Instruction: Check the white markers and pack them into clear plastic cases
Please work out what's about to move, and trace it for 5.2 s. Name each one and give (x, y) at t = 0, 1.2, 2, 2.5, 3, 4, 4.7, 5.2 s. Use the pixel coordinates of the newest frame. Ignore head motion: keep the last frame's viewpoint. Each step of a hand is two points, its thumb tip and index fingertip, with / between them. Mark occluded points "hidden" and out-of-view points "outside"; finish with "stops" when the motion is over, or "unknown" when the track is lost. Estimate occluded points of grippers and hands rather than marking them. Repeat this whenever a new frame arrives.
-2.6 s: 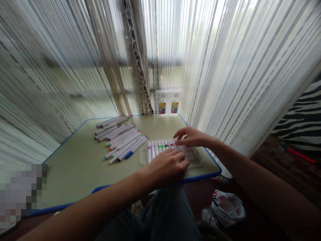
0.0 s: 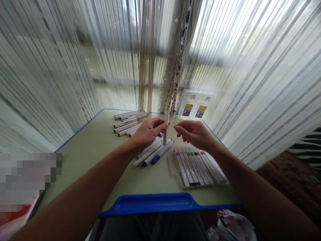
white marker: (166, 128) (172, 135) (175, 120) (180, 123) (178, 126) (177, 132) stops
left hand: (171, 125)/(170, 129) (177, 128)/(175, 133) (167, 118)/(170, 118) (174, 129)/(178, 120) (170, 124)/(172, 123) (173, 141)/(175, 131) (172, 129)/(175, 132) (171, 137)/(172, 131)
right hand: (175, 128)/(174, 132) (182, 120)/(175, 122) (186, 118)/(184, 122) (186, 120)/(184, 125) (183, 125)/(183, 129) (183, 129)/(181, 134) stops

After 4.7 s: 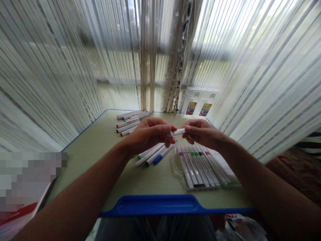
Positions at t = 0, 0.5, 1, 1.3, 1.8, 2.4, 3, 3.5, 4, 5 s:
white marker: (180, 132) (179, 131) (176, 128) (176, 127) (177, 124) (176, 123) (177, 125) (177, 126) (176, 132) (174, 124)
left hand: (174, 128)/(176, 132) (173, 136)/(174, 130) (169, 127)/(169, 127) (169, 123)/(169, 126) (171, 129)/(173, 122) (168, 122)/(171, 124) (173, 127)/(170, 128) (173, 130)/(172, 128) (179, 136)/(177, 135) (169, 123)/(172, 123)
right hand: (186, 129)/(183, 132) (185, 128)/(184, 133) (185, 128)/(185, 132) (187, 125)/(188, 131) (187, 122)/(188, 128) (187, 119)/(190, 125) (184, 123)/(185, 125) (184, 124)/(184, 126) (176, 135)/(179, 134) (181, 127)/(180, 127)

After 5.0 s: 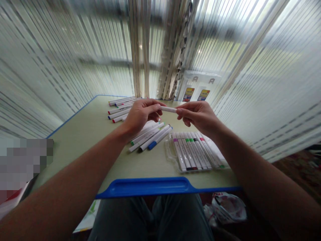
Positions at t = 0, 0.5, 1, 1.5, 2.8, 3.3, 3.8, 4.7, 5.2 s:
white marker: (168, 109) (168, 105) (169, 103) (172, 105) (170, 110) (170, 115) (169, 111) (173, 102) (175, 102)
left hand: (163, 108)/(167, 108) (157, 102)/(160, 103) (157, 98)/(160, 101) (166, 106)/(168, 104) (167, 112)/(165, 111) (173, 120)/(173, 118) (165, 110)/(168, 109) (161, 104)/(166, 102) (163, 106)/(169, 101)
right hand: (176, 111)/(175, 113) (182, 105)/(178, 106) (184, 104)/(177, 102) (181, 105)/(180, 105) (178, 109)/(176, 109) (170, 118)/(173, 119) (176, 111)/(173, 112) (187, 97)/(184, 101) (189, 96)/(187, 99)

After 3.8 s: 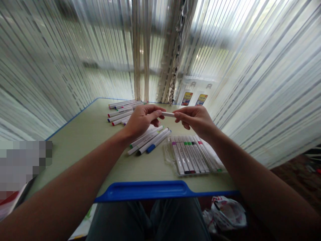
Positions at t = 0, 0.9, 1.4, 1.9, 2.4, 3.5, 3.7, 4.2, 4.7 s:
white marker: (168, 114) (172, 107) (174, 106) (173, 108) (171, 110) (170, 120) (171, 120) (169, 117) (167, 112)
left hand: (164, 114)/(167, 113) (161, 108)/(165, 106) (163, 111)/(168, 106) (163, 111)/(165, 108) (163, 113)/(162, 112) (174, 123)/(171, 122) (172, 124)/(172, 121) (172, 120)/(170, 119) (159, 110)/(163, 110)
right hand: (174, 115)/(172, 116) (185, 102)/(182, 105) (188, 101)/(185, 104) (187, 102)/(184, 106) (182, 106)/(181, 110) (169, 122)/(173, 121) (169, 123)/(174, 122) (170, 119)/(172, 119) (176, 114)/(172, 112)

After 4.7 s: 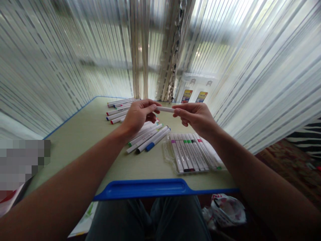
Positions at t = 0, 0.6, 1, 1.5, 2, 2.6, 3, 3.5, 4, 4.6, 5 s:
white marker: (166, 110) (167, 106) (170, 104) (172, 104) (172, 106) (169, 110) (168, 114) (168, 118) (168, 113) (169, 108) (169, 108)
left hand: (158, 108)/(162, 108) (155, 103)/(159, 104) (160, 103)/(163, 103) (161, 106)/(167, 103) (161, 108)/(166, 105) (163, 111)/(163, 111) (168, 117)/(165, 117) (173, 120)/(170, 121) (165, 112)/(165, 115) (157, 106)/(161, 107) (156, 105)/(160, 107)
right hand: (175, 111)/(171, 109) (181, 106)/(172, 105) (185, 99)/(179, 102) (187, 99)/(183, 102) (185, 101)/(183, 105) (177, 108)/(177, 112) (170, 116)/(171, 118) (168, 119)/(170, 121) (174, 113)/(171, 114) (181, 105)/(175, 106) (183, 105)/(175, 105)

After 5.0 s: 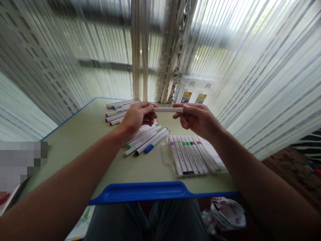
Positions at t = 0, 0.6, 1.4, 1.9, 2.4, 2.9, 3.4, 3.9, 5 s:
white marker: (168, 110) (169, 105) (173, 106) (170, 109) (168, 115) (169, 119) (167, 120) (166, 115) (167, 106)
left hand: (155, 107)/(159, 109) (158, 106)/(161, 106) (164, 113)/(167, 105) (162, 111)/(163, 110) (166, 117)/(164, 117) (171, 124)/(168, 122) (170, 123)/(170, 123) (167, 118)/(166, 118) (154, 106)/(157, 106)
right hand: (182, 107)/(174, 107) (185, 102)/(179, 103) (187, 103)/(183, 102) (181, 106)/(179, 108) (173, 116)/(172, 115) (168, 122)/(173, 122) (167, 122)/(172, 124) (169, 119)/(170, 119) (181, 103)/(179, 109)

